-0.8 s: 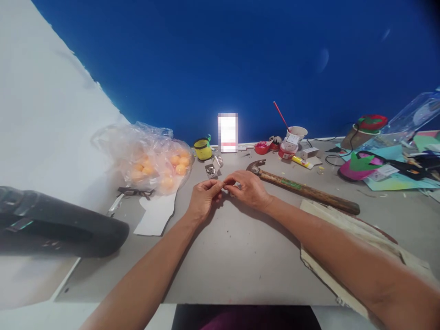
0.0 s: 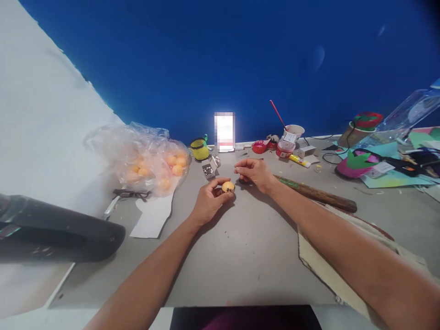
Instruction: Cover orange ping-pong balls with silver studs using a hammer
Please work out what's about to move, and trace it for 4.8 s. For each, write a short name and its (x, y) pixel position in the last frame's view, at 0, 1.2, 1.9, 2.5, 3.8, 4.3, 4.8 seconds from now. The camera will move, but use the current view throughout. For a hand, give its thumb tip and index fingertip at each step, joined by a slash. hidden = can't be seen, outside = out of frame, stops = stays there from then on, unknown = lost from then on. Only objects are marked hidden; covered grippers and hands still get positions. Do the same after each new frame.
small silver stud: (236, 170) (233, 177) (230, 183) (226, 190) stops
left hand: (234, 194)/(231, 181) (230, 191)/(226, 180) (226, 192)/(222, 178) (230, 193)/(226, 184) (226, 194)/(228, 189) stops
right hand: (233, 169)/(236, 167) (232, 176)/(235, 176) (229, 183)/(231, 182) (224, 192)/(227, 189) (224, 194)/(227, 192) (225, 192)/(229, 190) (225, 193)/(229, 189)

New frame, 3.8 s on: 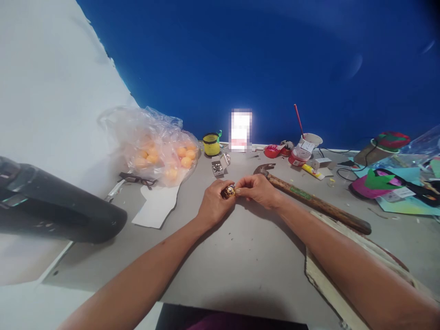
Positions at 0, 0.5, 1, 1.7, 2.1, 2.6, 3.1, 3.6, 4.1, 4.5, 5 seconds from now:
orange ping-pong ball with silver studs: (229, 192) (230, 190) (230, 191) (228, 187) (229, 186) (229, 188) (230, 189) (230, 187) (228, 189) (227, 186) (225, 183)
small silver stud: (235, 191) (235, 189) (235, 190) (234, 186) (236, 184) (235, 185) (236, 185) (238, 184) stops
left hand: (234, 194)/(237, 189) (233, 194)/(235, 187) (232, 194)/(234, 187) (235, 191)/(232, 183) (236, 191)/(236, 180) (236, 191)/(237, 182) (236, 191)/(239, 183) (234, 189)/(236, 183) (234, 194)/(232, 181) stops
right hand: (233, 193)/(236, 193) (234, 192)/(238, 191) (232, 193)/(237, 190) (233, 188)/(237, 187) (236, 186)/(237, 185) (235, 187)/(236, 188) (235, 189)/(236, 189) (238, 185)/(238, 186) (238, 184)/(238, 182) (237, 185)/(238, 185) (237, 181)/(240, 181)

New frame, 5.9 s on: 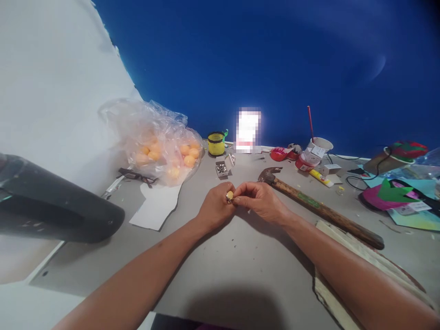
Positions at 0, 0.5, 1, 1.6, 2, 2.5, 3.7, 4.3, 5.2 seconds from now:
orange ping-pong ball with silver studs: (230, 197) (231, 199) (232, 198) (233, 201) (232, 201) (228, 192) (229, 188) (232, 187) (233, 188)
claw hammer with wooden handle: (318, 208) (318, 208) (318, 208) (318, 208) (318, 208) (316, 204) (308, 181) (311, 186) (295, 188)
left hand: (235, 200)/(231, 202) (235, 204)/(229, 204) (233, 205)/(231, 206) (240, 206)/(239, 209) (240, 207)/(236, 208) (235, 189)/(234, 194) (238, 200)/(239, 185) (239, 199)/(239, 183) (244, 195)/(238, 194)
right hand: (234, 201)/(234, 201) (233, 202)/(235, 203) (238, 200)/(235, 205) (232, 197)/(239, 196) (229, 201)/(238, 197) (264, 181)/(272, 176) (260, 170)/(267, 168) (259, 172)/(265, 169) (257, 176)/(262, 176)

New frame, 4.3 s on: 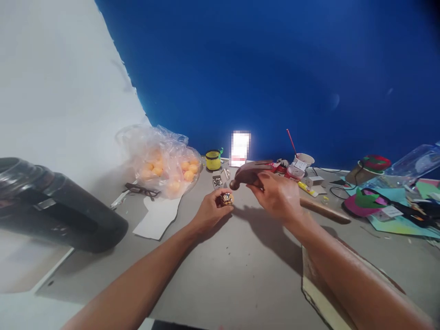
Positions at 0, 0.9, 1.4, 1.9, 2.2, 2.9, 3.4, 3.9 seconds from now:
claw hammer with wooden handle: (292, 195) (280, 198) (294, 203) (296, 196) (302, 197) (301, 202) stops
left hand: (233, 209)/(233, 195) (237, 205)/(232, 205) (235, 210)/(232, 195) (234, 209)/(233, 194) (235, 209)/(233, 193) (237, 208)/(231, 185) (232, 204)/(231, 190) (227, 194)/(226, 188)
right hand: (249, 185)/(254, 182) (247, 188)/(252, 187) (249, 187)/(252, 184) (250, 183)/(255, 179) (249, 186)/(254, 181) (250, 187)/(253, 184) (257, 185)/(261, 184) (263, 191)/(264, 191)

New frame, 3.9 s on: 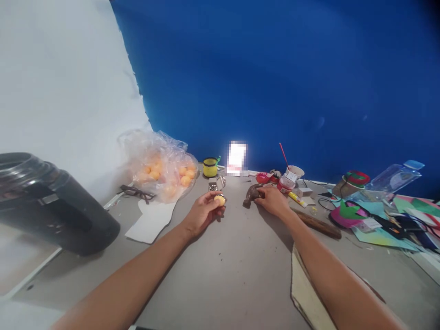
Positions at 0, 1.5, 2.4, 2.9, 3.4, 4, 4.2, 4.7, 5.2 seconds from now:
orange ping-pong ball with silver studs: (220, 201) (206, 196) (215, 196) (218, 202) (214, 200) (217, 206) stops
left hand: (223, 199)/(222, 195) (211, 195)/(211, 191) (216, 198)/(219, 191) (221, 199)/(219, 200) (220, 199)/(217, 200) (223, 217)/(224, 204) (224, 218)/(226, 208) (225, 216)/(225, 208) (228, 212)/(226, 207)
right hand: (257, 200)/(258, 199) (228, 211)/(226, 203) (229, 212)/(228, 213) (229, 213)/(229, 214) (230, 214)/(228, 214) (225, 186)/(224, 188) (216, 184)/(216, 185) (214, 186)/(214, 184) (212, 179)/(212, 178)

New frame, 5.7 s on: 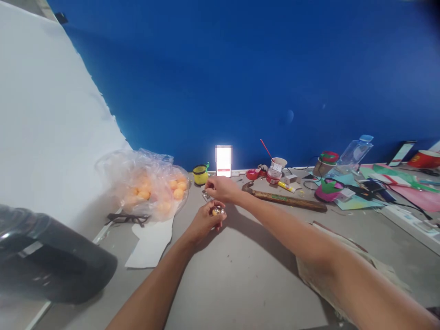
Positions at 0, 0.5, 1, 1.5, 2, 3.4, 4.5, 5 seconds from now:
small silver stud: (206, 191) (228, 208) (229, 209) (229, 209) (227, 210) (231, 201) (227, 205) (227, 205)
left hand: (227, 215)/(224, 209) (217, 205)/(219, 198) (217, 207)/(218, 197) (221, 208)/(219, 197) (222, 211)/(216, 201) (223, 207)/(217, 201) (227, 214)/(222, 203) (228, 214)/(223, 204)
right hand: (210, 191)/(207, 192) (227, 210)/(228, 209) (228, 211)/(228, 211) (227, 211)/(229, 211) (227, 213)/(228, 213) (230, 201)/(230, 203) (227, 206)/(230, 209) (227, 207)/(229, 209)

